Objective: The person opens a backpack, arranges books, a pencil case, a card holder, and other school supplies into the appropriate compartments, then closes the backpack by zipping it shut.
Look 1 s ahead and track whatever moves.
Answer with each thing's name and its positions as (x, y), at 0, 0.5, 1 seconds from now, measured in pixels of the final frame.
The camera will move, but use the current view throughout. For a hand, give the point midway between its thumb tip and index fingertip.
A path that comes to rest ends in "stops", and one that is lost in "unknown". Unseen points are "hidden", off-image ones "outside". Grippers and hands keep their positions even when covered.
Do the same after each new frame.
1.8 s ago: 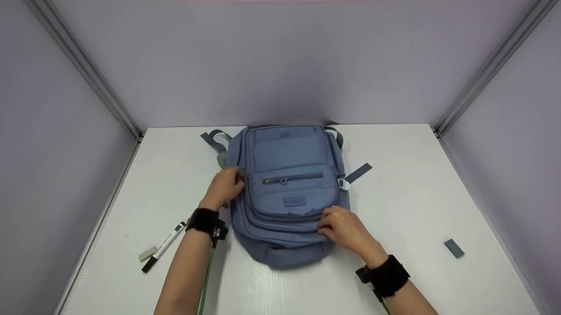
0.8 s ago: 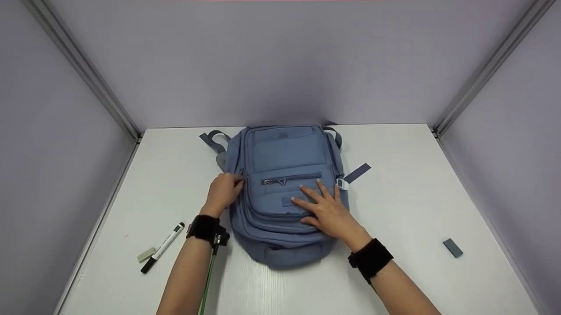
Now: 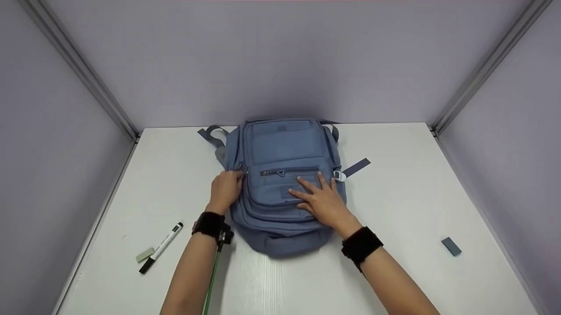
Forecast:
left hand: (243, 175) (241, 188) (244, 203)

